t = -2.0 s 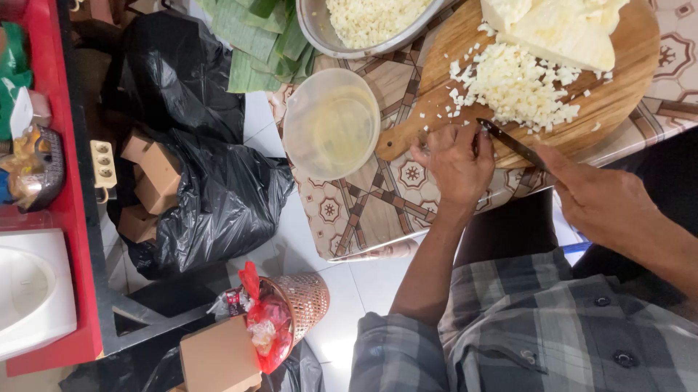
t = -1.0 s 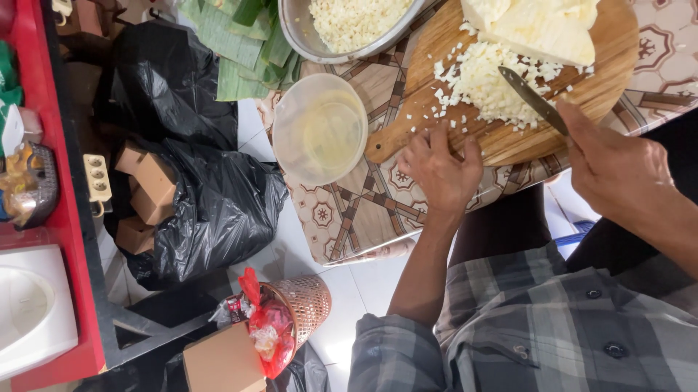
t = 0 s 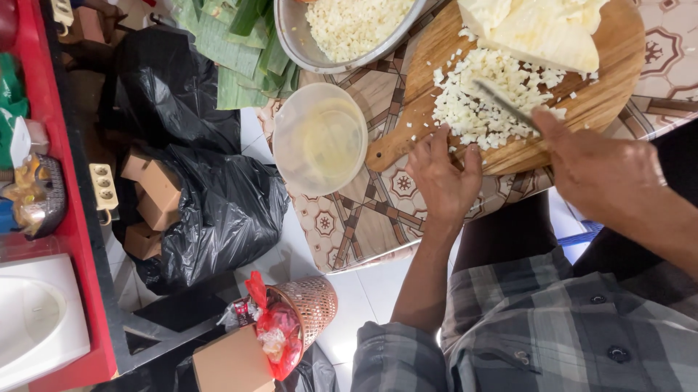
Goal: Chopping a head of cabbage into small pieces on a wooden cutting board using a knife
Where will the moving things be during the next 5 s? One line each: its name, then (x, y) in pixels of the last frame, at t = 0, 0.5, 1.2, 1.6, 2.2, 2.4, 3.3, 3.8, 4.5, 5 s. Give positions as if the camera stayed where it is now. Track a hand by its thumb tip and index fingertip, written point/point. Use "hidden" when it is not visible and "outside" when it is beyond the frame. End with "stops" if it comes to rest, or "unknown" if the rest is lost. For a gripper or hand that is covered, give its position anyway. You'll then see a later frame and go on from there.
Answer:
kitchen knife: (510, 109) (560, 126) (562, 145) (571, 153) (561, 140) (551, 133) (547, 123) (543, 123) (483, 165) (513, 146)
pile of chopped cabbage: (486, 96) (524, 87) (524, 87) (524, 87) (524, 87) (524, 87) (524, 87) (524, 87) (499, 98) (494, 96)
left hand: (472, 147)/(447, 126) (499, 152)/(493, 127) (474, 125)/(469, 109) (462, 108)/(468, 81) (462, 102)/(467, 75) (462, 103)/(473, 74) (483, 112)/(490, 83) (480, 108)/(482, 90) (426, 81)/(418, 73) (419, 108)/(412, 101)
right hand: (548, 146)/(551, 124) (636, 161)/(604, 132) (603, 173)/(591, 141) (619, 185)/(607, 156) (586, 161)/(582, 131) (568, 156)/(562, 121) (563, 144)/(561, 113) (577, 149)/(572, 118) (519, 195)/(509, 164) (538, 169)/(530, 140)

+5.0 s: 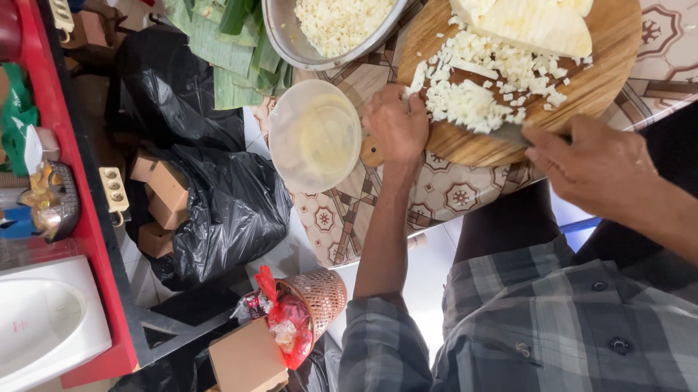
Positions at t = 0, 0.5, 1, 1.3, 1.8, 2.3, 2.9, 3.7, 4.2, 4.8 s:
kitchen knife: (508, 133) (538, 105) (528, 132) (524, 144) (534, 108) (476, 144) (504, 87) (520, 93) (533, 74) (543, 63)
pile of chopped cabbage: (485, 83) (495, 69) (504, 76) (504, 76) (505, 74) (510, 72) (500, 60) (510, 64) stops
thick cabbage strip: (418, 78) (413, 99) (413, 99) (413, 99) (413, 99) (413, 99) (413, 99) (413, 99) (413, 99) hidden
white cabbage strip: (474, 69) hidden hidden hidden hidden (459, 44) (474, 116) (472, 122) (485, 98) (476, 90)
left hand: (411, 98)/(403, 90) (480, 122)/(529, 94) (448, 86)/(459, 62) (451, 86)/(453, 72) (456, 87)/(457, 76) (451, 64)/(442, 60) (467, 131)/(468, 120) (465, 132)/(473, 108) (467, 113)/(474, 97) (475, 105)/(495, 84)
right hand: (533, 156)/(527, 126) (562, 124)/(562, 92) (579, 157)/(578, 126) (562, 172)/(561, 139) (590, 134)/(581, 109) (514, 170)/(519, 168) (550, 104)/(560, 104) (570, 120)/(581, 120) (578, 111)/(578, 126) (584, 107)/(580, 110)

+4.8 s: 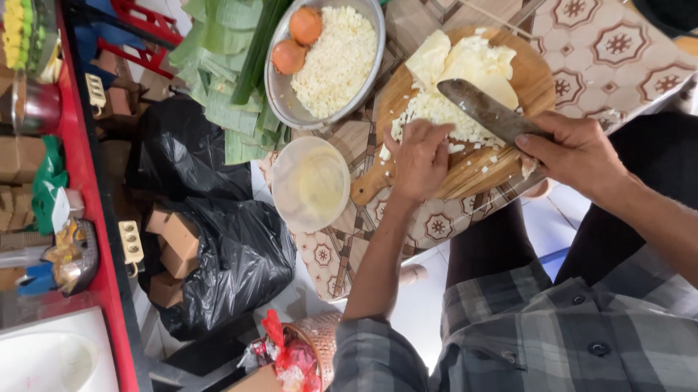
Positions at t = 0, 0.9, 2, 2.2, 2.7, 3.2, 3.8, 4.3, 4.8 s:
kitchen knife: (489, 112) (455, 183) (488, 143) (487, 124) (485, 126) (470, 133) (480, 132) (495, 132) (499, 149)
white cabbage strip: (434, 134) (419, 125) (443, 158) stops
left hand: (441, 147)/(454, 130) (406, 139)/(411, 135) (424, 138)/(441, 111) (421, 127)/(416, 106) (390, 116)/(422, 102) (439, 140)/(434, 110) (433, 127)/(420, 140) (436, 159)/(428, 141) (429, 149)/(437, 143)
right hand: (527, 145)/(524, 148) (498, 200)/(504, 200) (528, 153)/(538, 128) (549, 156)/(547, 135) (522, 158)/(525, 161) (514, 163)/(520, 170) (525, 162)/(530, 171) (535, 164)/(528, 146) (540, 180)/(534, 159)

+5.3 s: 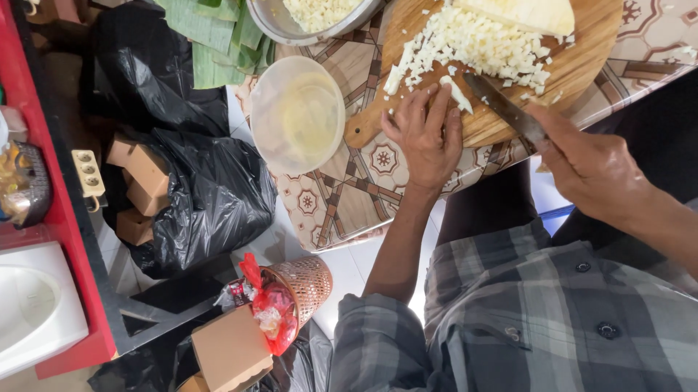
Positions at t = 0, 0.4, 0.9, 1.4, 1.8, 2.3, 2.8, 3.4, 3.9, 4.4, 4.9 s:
kitchen knife: (506, 109) (482, 103) (480, 103) (480, 102) (504, 113) (500, 100) (488, 104) (505, 109) (515, 110) (506, 112) (496, 124)
left hand: (458, 111)/(448, 86) (461, 113)/(454, 87) (465, 114)/(456, 91) (466, 110)/(457, 89) (467, 109)/(461, 85) (467, 101)/(459, 88) (468, 103)/(461, 91) (471, 98)/(464, 82) outside outside (418, 113)/(421, 88)
right hand: (543, 145)/(535, 103) (521, 143)/(508, 100) (520, 145)/(505, 104) (525, 151)/(505, 104) (538, 152)/(525, 113) (542, 141)/(526, 101) (532, 144)/(515, 100) (550, 153)/(530, 105) (557, 147)/(538, 103) (547, 151)/(530, 108) (539, 157)/(516, 130)

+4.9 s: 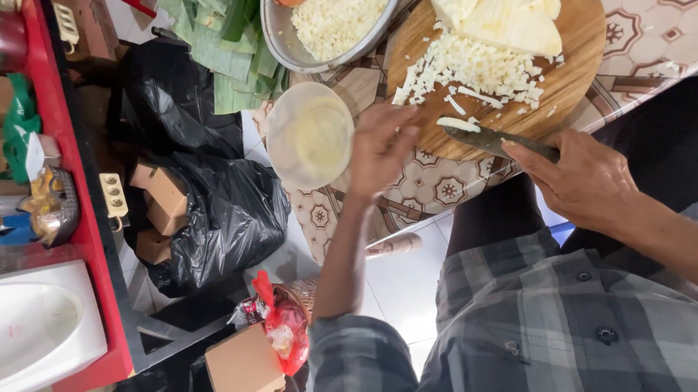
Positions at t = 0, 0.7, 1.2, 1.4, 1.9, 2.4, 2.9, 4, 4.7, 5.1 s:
kitchen knife: (491, 139) (483, 140) (488, 130) (483, 131) (470, 138) (467, 138) (479, 138) (523, 117) (531, 110) (530, 108)
thin cabbage strip: (458, 124) (438, 115) (451, 135) (447, 134) (447, 134) (442, 137) (462, 134) (466, 119) stops
left hand: (416, 131)/(417, 108) (437, 120)/(435, 117) (434, 151)/(438, 140) (444, 146)/(437, 137) (444, 148)/(436, 139) (440, 149)/(434, 141) (446, 145)/(454, 128) (455, 129)/(462, 93) (481, 122)/(473, 99) (459, 115)/(481, 99)
right hand: (534, 170)/(510, 145) (530, 163)/(516, 137) (540, 158)/(518, 126) (539, 159)/(515, 127) (535, 158)/(495, 133) (542, 154)/(500, 132) (558, 152)/(508, 130) (588, 147)/(561, 112) (579, 148)/(567, 113) (577, 144)/(566, 111)

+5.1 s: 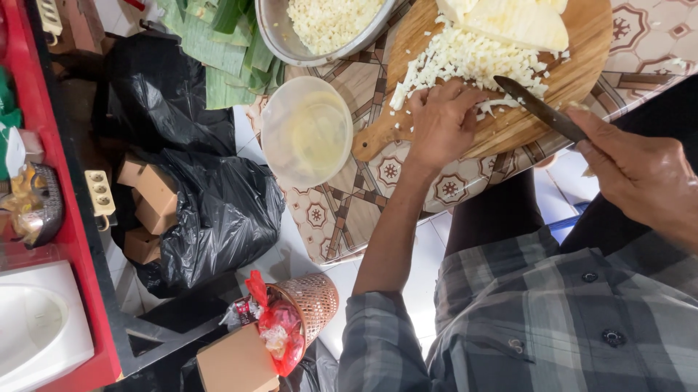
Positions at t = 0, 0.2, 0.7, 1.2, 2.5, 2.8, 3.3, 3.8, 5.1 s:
kitchen knife: (540, 109) (540, 109) (539, 115) (532, 118) (516, 114) (509, 120) (511, 119) (505, 124) (528, 120)
thin cabbage strip: (473, 119) (473, 119) (473, 119) (465, 121) (486, 103) (487, 108) (476, 111) (473, 112) hidden
left hand: (465, 115)/(489, 98) (459, 109)/(479, 96) (438, 110)/(448, 110) (454, 131)/(453, 108) (485, 112)/(477, 102) (483, 115)/(477, 104) (468, 124)/(467, 115) (471, 125)/(464, 115) (492, 105)/(487, 101)
right hand: (589, 147)/(578, 112) (592, 149)/(579, 113) (589, 153)/(577, 119) (581, 156)/(567, 122) (563, 162)/(550, 118) (559, 164)/(546, 122) (559, 160)/(545, 118) (553, 165)/(539, 128) (582, 159)/(566, 127)

